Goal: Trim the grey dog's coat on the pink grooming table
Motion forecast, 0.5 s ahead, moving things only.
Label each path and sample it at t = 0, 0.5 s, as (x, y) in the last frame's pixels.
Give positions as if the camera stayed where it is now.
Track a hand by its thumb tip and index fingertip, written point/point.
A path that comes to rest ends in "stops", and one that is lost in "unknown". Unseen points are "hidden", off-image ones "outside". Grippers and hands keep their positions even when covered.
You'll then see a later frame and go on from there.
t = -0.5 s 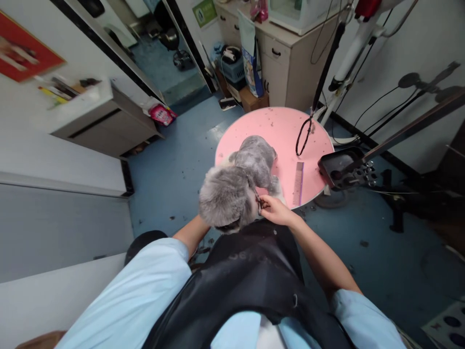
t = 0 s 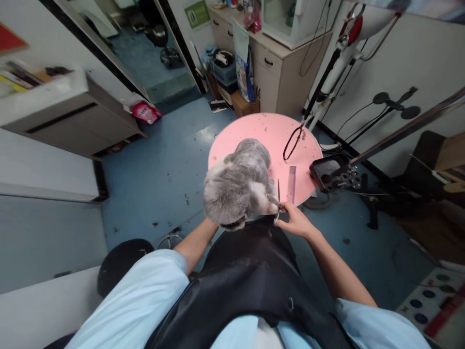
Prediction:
silver grooming scissors: (279, 203) (279, 213)
right hand: (275, 221)/(275, 210) (292, 229)/(294, 220)

